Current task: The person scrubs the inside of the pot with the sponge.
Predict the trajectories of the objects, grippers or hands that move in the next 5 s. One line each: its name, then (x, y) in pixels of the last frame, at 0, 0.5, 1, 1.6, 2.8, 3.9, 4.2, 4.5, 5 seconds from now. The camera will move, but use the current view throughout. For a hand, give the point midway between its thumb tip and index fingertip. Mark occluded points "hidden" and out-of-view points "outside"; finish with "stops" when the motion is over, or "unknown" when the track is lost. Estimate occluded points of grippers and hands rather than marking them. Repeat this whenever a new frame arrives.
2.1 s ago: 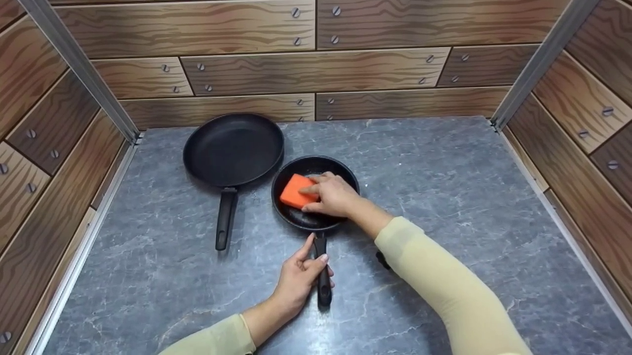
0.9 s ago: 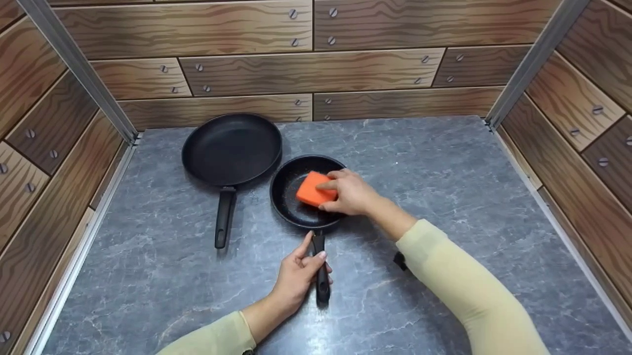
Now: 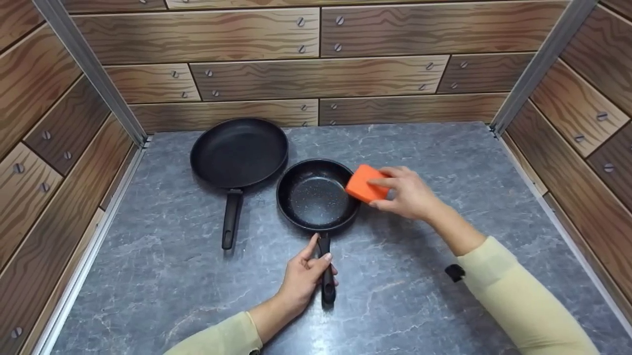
orange sponge: (367, 184) (395, 184) (406, 191) (425, 195) (429, 195) stops
left hand: (334, 247) (333, 247) (334, 247) (334, 246) (333, 246) (300, 218) (301, 219) (303, 217) (305, 215)
right hand: (377, 197) (403, 196) (414, 201) (431, 203) (428, 201) (361, 215) stops

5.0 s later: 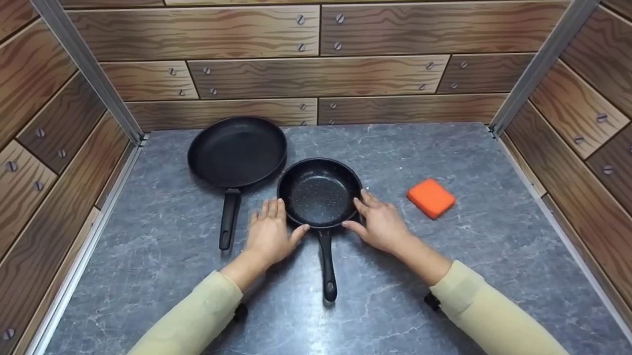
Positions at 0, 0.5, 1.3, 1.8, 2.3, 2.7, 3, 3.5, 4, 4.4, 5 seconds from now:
small speckled black frying pan: (320, 193) (332, 187) (357, 175) (370, 167) (376, 161) (378, 157) stops
left hand: (304, 215) (315, 208) (341, 194) (354, 185) unknown
right hand: (358, 214) (369, 209) (392, 196) (404, 187) (410, 180) (412, 176) (411, 174) (410, 171) (379, 162) (328, 167) (284, 182)

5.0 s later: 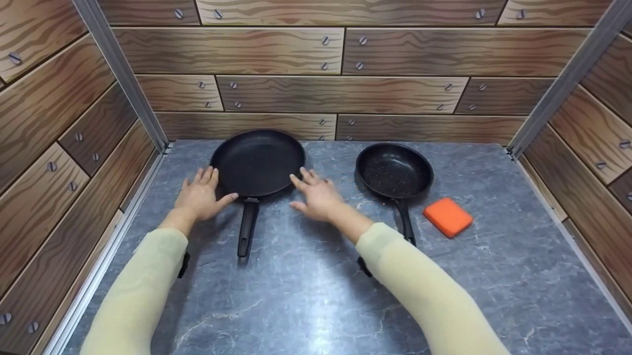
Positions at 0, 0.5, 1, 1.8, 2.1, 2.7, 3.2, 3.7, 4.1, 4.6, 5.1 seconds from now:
large black frying pan: (258, 164) (258, 164) (258, 164) (276, 173) (282, 177) (293, 186) (299, 192) (303, 198) (307, 202) stops
left hand: (239, 186) (241, 195) (242, 195) (258, 207) (264, 212) unknown

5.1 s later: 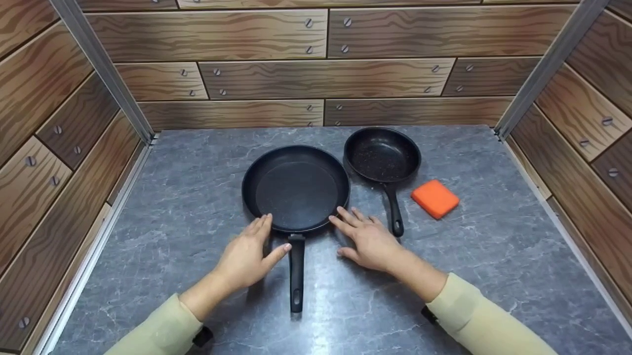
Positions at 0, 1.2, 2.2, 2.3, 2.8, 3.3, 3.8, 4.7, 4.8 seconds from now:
orange sponge: (434, 199) (434, 199) (434, 198) (433, 198) (435, 192) (397, 164) (341, 189) (330, 206) (329, 208)
left hand: (290, 233) (304, 244) stops
right hand: (342, 237) (375, 211) (438, 199) (437, 203) (439, 198) (404, 178) (349, 203) (335, 216) (335, 217)

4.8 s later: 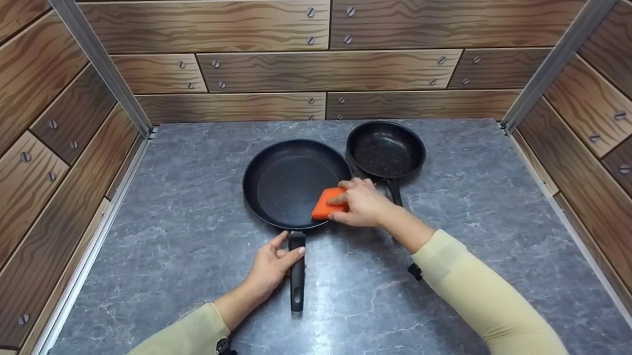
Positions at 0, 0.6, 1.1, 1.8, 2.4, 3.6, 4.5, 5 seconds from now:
orange sponge: (331, 204) (324, 209) (315, 213) (306, 215) (300, 217) (280, 216) (268, 208) (262, 204)
right hand: (337, 213) (332, 218) (323, 221) (316, 224) (312, 225) (292, 224) unknown

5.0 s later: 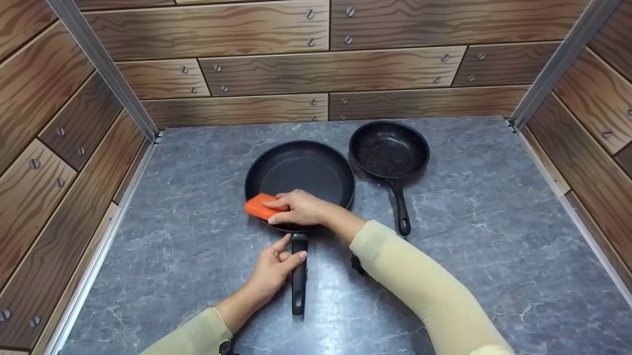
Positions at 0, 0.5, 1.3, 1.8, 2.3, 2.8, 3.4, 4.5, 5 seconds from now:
orange sponge: (264, 207) (261, 201) (258, 191) (259, 187) (261, 184) (262, 178) (265, 173) (286, 158) (299, 153)
right hand: (277, 216) (273, 210) (270, 201) (270, 197) (271, 195) (271, 191) (278, 189) (295, 172) (307, 167)

